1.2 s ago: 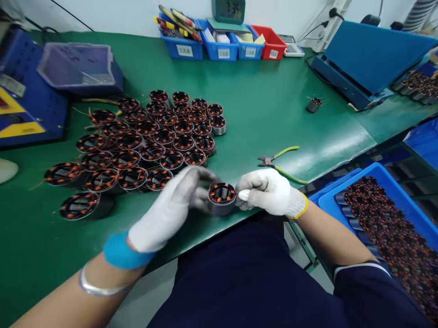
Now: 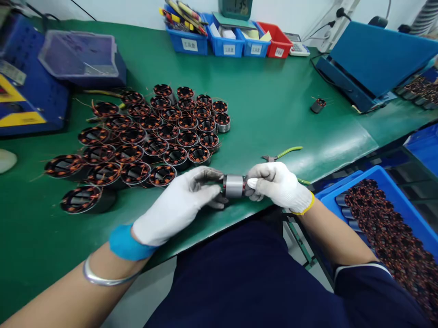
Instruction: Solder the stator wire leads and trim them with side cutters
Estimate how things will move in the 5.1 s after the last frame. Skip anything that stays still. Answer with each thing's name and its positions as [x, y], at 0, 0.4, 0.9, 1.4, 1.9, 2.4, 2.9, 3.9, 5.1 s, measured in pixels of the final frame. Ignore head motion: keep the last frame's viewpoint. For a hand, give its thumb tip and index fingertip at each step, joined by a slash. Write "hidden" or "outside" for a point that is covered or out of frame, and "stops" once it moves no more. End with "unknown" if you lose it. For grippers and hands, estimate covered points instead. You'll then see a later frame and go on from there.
copper-wound stator: [234, 186] [233, 201] [223, 189] [220, 190] [219, 185] [221, 177] [222, 175] [216, 183] [249, 179]
green-handled side cutters: [278, 158] [278, 158] [278, 158] [278, 158] [281, 163] [287, 164] [266, 189] [264, 177] [277, 160]
left hand: [227, 183]/[223, 178] [235, 198]/[236, 187] [226, 193]/[225, 191] [222, 192]/[220, 187] [228, 189]/[227, 171] [227, 176]/[227, 176] [229, 173]/[229, 173] [228, 184]/[216, 164] [226, 179]/[224, 175]
right hand: [246, 185]/[245, 188] [244, 194]/[243, 195] [239, 188]/[241, 195] [241, 185]/[233, 193] [294, 180]/[290, 140] [295, 172]/[301, 164] [268, 201]/[247, 181] [261, 187]/[252, 169] [251, 187]/[245, 162]

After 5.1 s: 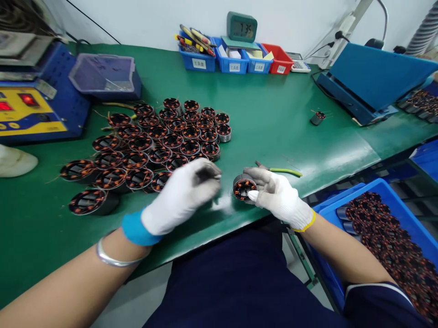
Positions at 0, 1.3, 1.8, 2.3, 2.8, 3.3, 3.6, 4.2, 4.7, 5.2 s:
copper-wound stator: [244, 189] [251, 183] [247, 188] [245, 188] [242, 188] [247, 184] [250, 185] [243, 196] [245, 185] [224, 195]
left hand: [222, 187]/[220, 184] [216, 185]/[206, 178] [231, 193]/[229, 180] [239, 193]/[233, 188] [237, 191]/[228, 193] [241, 197]/[234, 197] [199, 155]/[206, 164] [230, 188]/[215, 200] [252, 199]/[242, 177] [232, 192]/[229, 190]
right hand: [246, 196]/[242, 171] [252, 184]/[253, 169] [247, 190]/[248, 174] [245, 189]/[247, 174] [241, 194]/[249, 171] [247, 188]/[251, 171] [250, 189]/[255, 170] [244, 201]/[247, 180] [248, 185]/[248, 183] [237, 194]/[237, 185]

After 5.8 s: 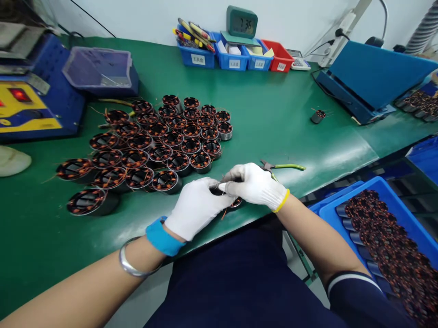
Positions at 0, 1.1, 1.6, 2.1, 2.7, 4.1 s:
green-handled side cutters: [275, 169] [276, 173] [273, 168] [269, 180] [263, 176] [250, 170]
left hand: [236, 193]/[223, 199] [240, 187]/[228, 162] [244, 183]/[234, 163] [243, 185]/[236, 163] [242, 185]/[236, 164] [239, 184]/[233, 160]
right hand: [222, 190]/[225, 187] [290, 201]/[290, 159] [284, 177]/[274, 160] [282, 184]/[266, 166] [277, 179]/[263, 166] [262, 174]/[251, 157]

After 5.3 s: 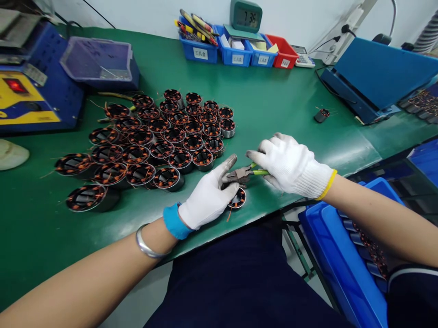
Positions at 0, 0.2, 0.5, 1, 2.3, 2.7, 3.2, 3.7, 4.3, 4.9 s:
copper-wound stator: [237, 198] [236, 197] [236, 198] [227, 199] [320, 120] stops
copper-wound stator: [203, 159] [203, 159] [203, 159] [203, 159] [235, 190] [228, 187] [235, 187] [234, 189] [233, 188] [230, 186]
green-handled side cutters: [253, 171] [251, 172] [261, 164] [280, 158] stops
left hand: [241, 184]/[234, 156] [242, 183]/[235, 156] [238, 183]/[227, 152] [214, 169]/[202, 146] [240, 203]/[235, 160] [219, 198]/[234, 165] [235, 194]/[235, 159] [242, 196]/[233, 158] [242, 191]/[227, 154] [244, 193]/[234, 173]
right hand: [263, 172]/[250, 154] [262, 174]/[252, 160] [264, 172]/[262, 159] [239, 217]/[234, 204] [246, 208]/[248, 185] [244, 216]/[238, 188] [252, 217]/[250, 172] [251, 187]/[253, 188] [257, 184]/[257, 188] [251, 199]/[246, 170]

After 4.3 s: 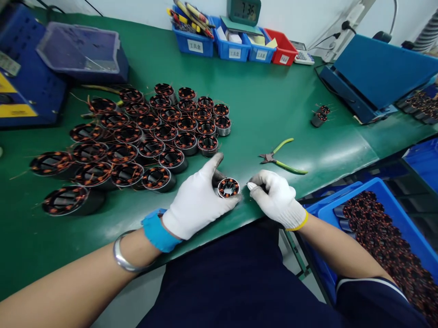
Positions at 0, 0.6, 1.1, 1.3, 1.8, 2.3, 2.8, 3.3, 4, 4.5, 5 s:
copper-wound stator: [228, 189] [226, 186] [227, 189] [231, 190] [234, 193] [229, 191] [249, 194] [247, 203] [237, 202] [225, 190] [219, 179]
left hand: [237, 193]/[221, 153] [239, 195]/[229, 174] [239, 190]/[241, 180] [238, 191]/[241, 185] [236, 191]/[239, 189] [236, 199]/[236, 167] [244, 212]/[250, 187] [249, 210]/[262, 193] [239, 205]/[252, 189] [231, 197]/[231, 182] [227, 181]/[227, 183]
right hand: [253, 186]/[253, 189] [246, 202]/[241, 171] [246, 189]/[242, 185] [251, 190]/[246, 190] [247, 184]/[243, 177] [238, 193]/[241, 199] [270, 203]/[264, 204] [268, 211]/[265, 214] [257, 208]/[252, 198] [282, 175]/[278, 171] [287, 181]/[283, 141]

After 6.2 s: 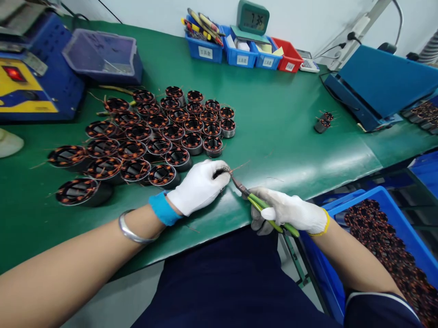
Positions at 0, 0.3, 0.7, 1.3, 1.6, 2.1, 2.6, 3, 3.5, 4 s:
copper-wound stator: [222, 174] [221, 174] [220, 173] [221, 174] [220, 174] [219, 183] [243, 191] [249, 186] [251, 186] [254, 184]
green-handled side cutters: [257, 200] [254, 196] [253, 194] [253, 197] [251, 194] [257, 182] [290, 181] stops
left hand: [228, 174]/[230, 177] [227, 174]/[230, 176] [227, 175]/[230, 177] [227, 175]/[230, 176] [227, 175]/[230, 177] [229, 190]/[218, 181] [242, 197]/[238, 185] [243, 192]/[233, 185] [231, 178]/[224, 177] [231, 180]/[227, 189]
right hand: [255, 220]/[243, 200] [250, 210]/[241, 191] [250, 210]/[241, 189] [252, 216]/[240, 190] [250, 210]/[238, 187] [262, 195]/[257, 173] [244, 194]/[242, 170] [247, 198]/[246, 169] [249, 195]/[248, 168] [253, 191]/[252, 165]

